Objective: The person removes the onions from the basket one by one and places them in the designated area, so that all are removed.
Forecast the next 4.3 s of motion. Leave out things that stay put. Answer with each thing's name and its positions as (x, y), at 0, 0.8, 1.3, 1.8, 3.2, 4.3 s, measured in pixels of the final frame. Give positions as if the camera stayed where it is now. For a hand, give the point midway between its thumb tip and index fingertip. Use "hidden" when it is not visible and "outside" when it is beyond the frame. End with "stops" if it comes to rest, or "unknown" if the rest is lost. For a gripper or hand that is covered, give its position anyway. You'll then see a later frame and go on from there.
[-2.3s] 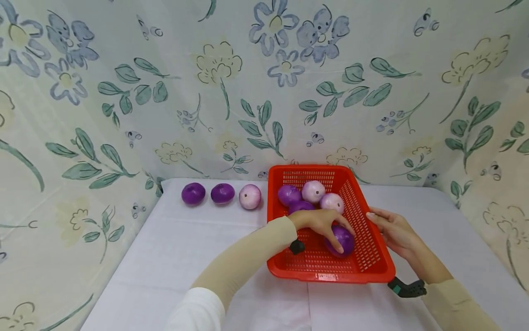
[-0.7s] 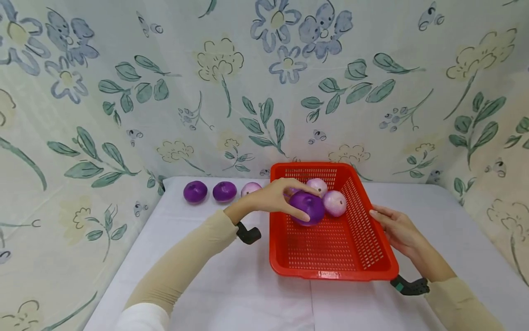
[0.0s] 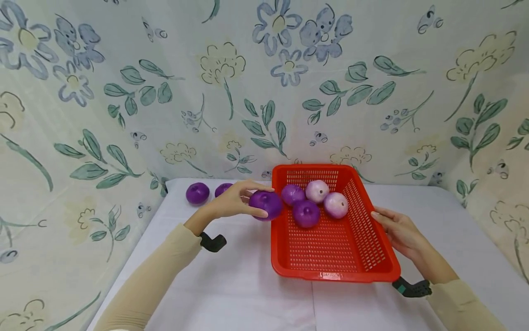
dark purple onion: (265, 205) (239, 217) (237, 220) stops
left hand: (274, 203) (247, 213) (246, 217) (245, 219) (265, 185) (321, 185)

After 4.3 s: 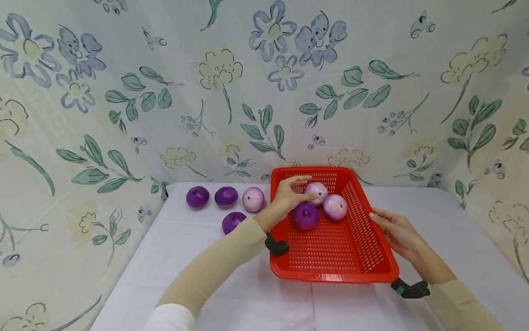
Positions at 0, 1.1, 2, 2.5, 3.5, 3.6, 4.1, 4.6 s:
purple onion: (306, 216) (306, 217) (308, 221) (309, 223) (321, 215) (320, 214) (308, 207) (278, 201)
left hand: (319, 186) (321, 208) (321, 218) (323, 223) (335, 211) (335, 210) (322, 203) (291, 196)

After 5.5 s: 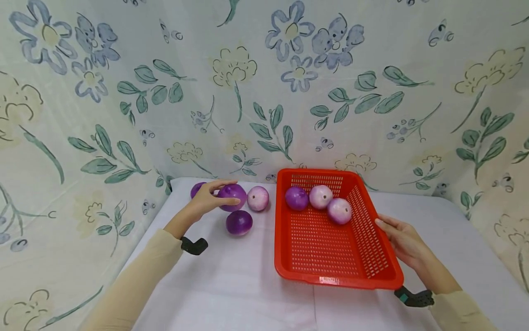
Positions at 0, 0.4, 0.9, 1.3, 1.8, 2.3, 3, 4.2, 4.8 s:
purple onion: (231, 198) (215, 205) (210, 213) (210, 217) stops
left hand: (241, 191) (224, 198) (219, 206) (220, 211) (219, 210) (214, 207) (239, 185) (337, 196) (349, 203)

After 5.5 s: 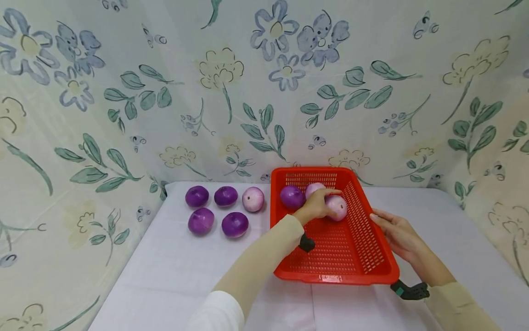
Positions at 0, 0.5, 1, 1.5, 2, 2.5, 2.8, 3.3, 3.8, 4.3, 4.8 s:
pale pink onion: (336, 208) (337, 212) (337, 211) (338, 207) (342, 200) (330, 198) (317, 202) (285, 213) (254, 226) (233, 245) (228, 254)
left hand: (345, 205) (347, 211) (347, 211) (347, 205) (350, 197) (339, 193) (325, 199) (293, 210) (260, 223) (240, 243) (235, 252)

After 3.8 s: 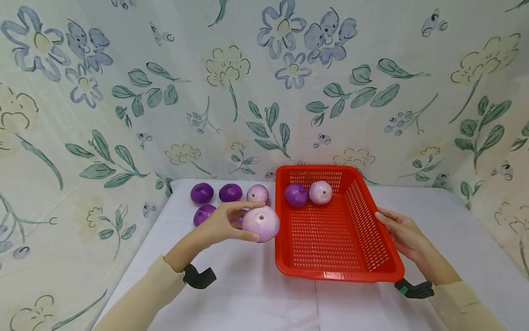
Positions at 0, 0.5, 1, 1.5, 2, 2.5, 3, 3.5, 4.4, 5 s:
pale pink onion: (260, 223) (239, 242) (234, 251) (233, 253) (234, 255) (238, 250) stops
left hand: (265, 221) (245, 241) (240, 249) (240, 252) (240, 254) (238, 244) (262, 212) (293, 185) (326, 178) (331, 181)

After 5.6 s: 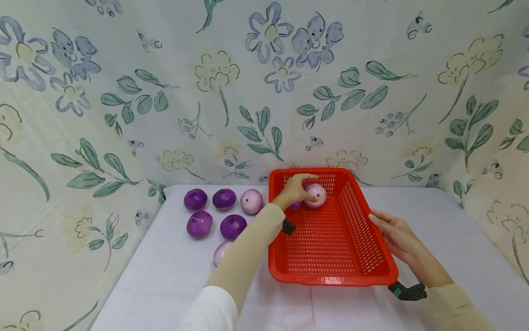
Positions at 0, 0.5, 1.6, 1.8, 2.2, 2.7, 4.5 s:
pale pink onion: (315, 195) (315, 195) (316, 198) (317, 193) (320, 188) (323, 184) (257, 210)
left hand: (322, 187) (323, 190) (326, 195) (326, 191) (329, 185) (330, 180) (261, 207)

